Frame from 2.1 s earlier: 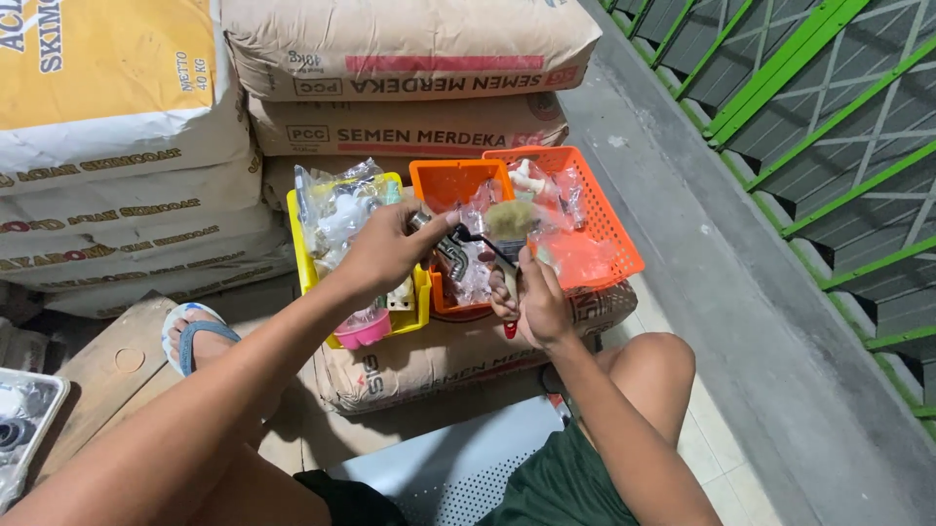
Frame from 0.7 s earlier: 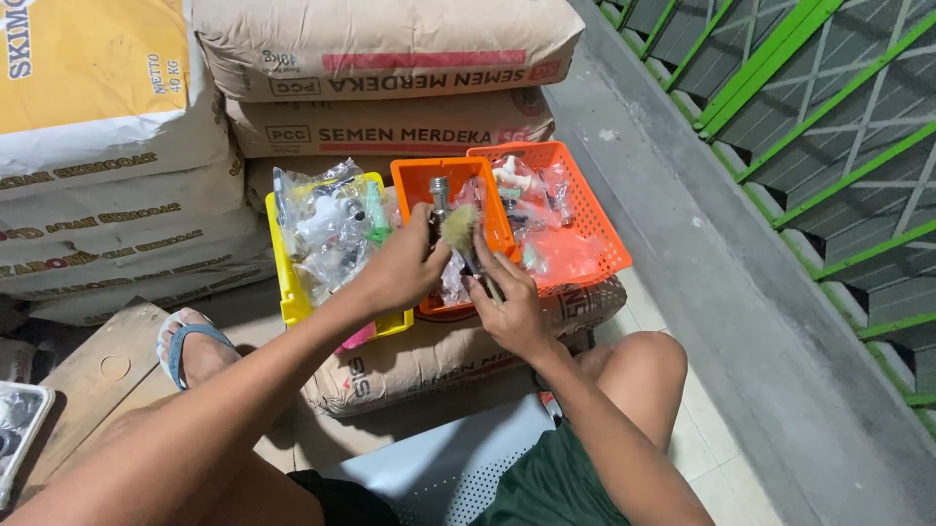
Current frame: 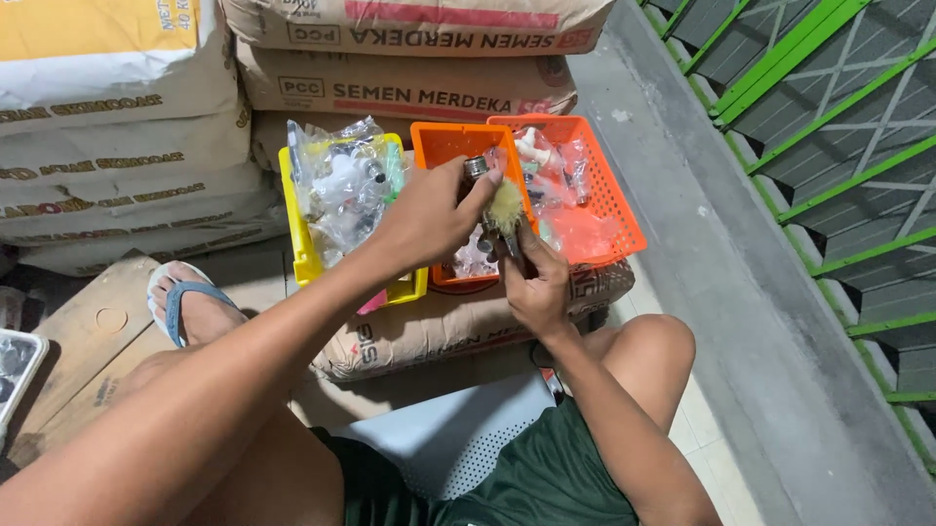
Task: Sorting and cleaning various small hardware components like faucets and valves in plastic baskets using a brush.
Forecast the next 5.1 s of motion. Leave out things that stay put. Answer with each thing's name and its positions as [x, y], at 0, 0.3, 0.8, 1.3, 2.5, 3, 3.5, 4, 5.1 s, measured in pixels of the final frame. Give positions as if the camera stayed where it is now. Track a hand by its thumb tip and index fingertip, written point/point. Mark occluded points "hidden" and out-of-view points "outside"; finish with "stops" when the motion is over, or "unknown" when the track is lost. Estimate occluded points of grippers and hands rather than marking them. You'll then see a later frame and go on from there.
chrome faucet with black lever: [474, 171] [451, 149] [459, 153] [469, 157] [450, 159] [433, 175] [435, 170] [447, 202] [459, 194]
paintbrush with red-tipped cream handle: [513, 243] [516, 242] [493, 232] [511, 229] [493, 224] [495, 222] [485, 222] [550, 207] [553, 224]
left hand: [488, 172]/[472, 205] [458, 135]/[450, 149] [456, 145]/[448, 153] [478, 166]/[468, 161] [461, 169]/[446, 163] [436, 173]/[420, 170] [440, 171]/[427, 177] [443, 198]/[436, 200] [462, 184]/[450, 194]
right hand: [503, 251]/[507, 223] [512, 244]/[510, 210] [504, 248]/[497, 210] [518, 243]/[515, 208] [501, 240]/[496, 203] [504, 240]/[494, 200] [502, 240]/[490, 204] [547, 223]/[552, 174] [562, 225]/[550, 195]

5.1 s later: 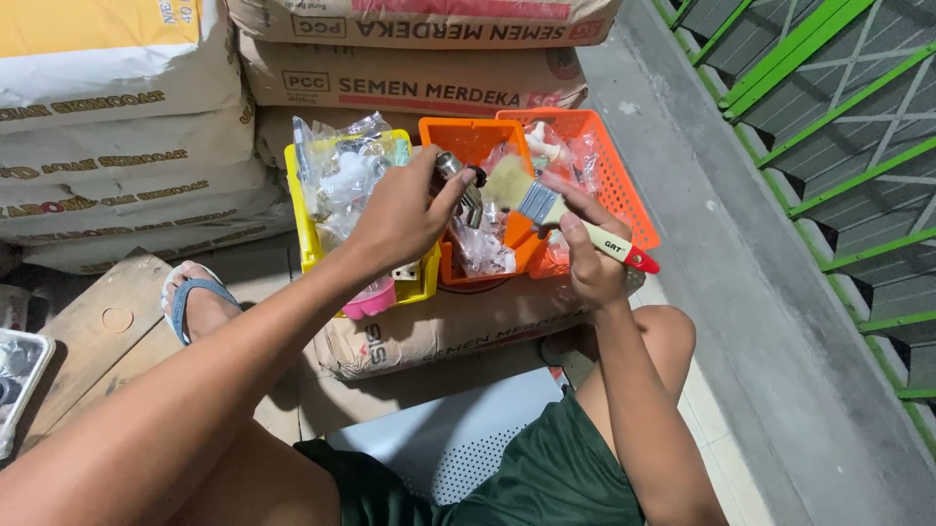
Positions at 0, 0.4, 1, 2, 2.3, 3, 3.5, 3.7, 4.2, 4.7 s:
chrome faucet with black lever: [462, 184] [461, 166] [491, 212] [492, 186] [496, 184] [466, 200] [454, 199] [457, 199] [467, 204] [484, 227]
paintbrush with red-tipped cream handle: [559, 215] [563, 209] [525, 230] [554, 216] [568, 215] [557, 227] [550, 225] [552, 217] [539, 225] [535, 226]
left hand: [465, 174]/[452, 184] [455, 149]/[440, 169] [501, 199]/[484, 205] [489, 210]/[482, 181] [491, 204]/[492, 179] [460, 218]/[467, 190] [446, 218]/[452, 190] [450, 220]/[457, 190] [454, 222]/[459, 195] [475, 244]/[481, 221]
right hand: [568, 216]/[555, 185] [562, 209]/[557, 180] [514, 225]/[495, 209] [549, 221]/[557, 174] [572, 227]/[578, 184] [575, 220]/[551, 206] [564, 219]/[535, 198] [564, 218]/[536, 193] [543, 223]/[526, 194] [538, 220]/[517, 206]

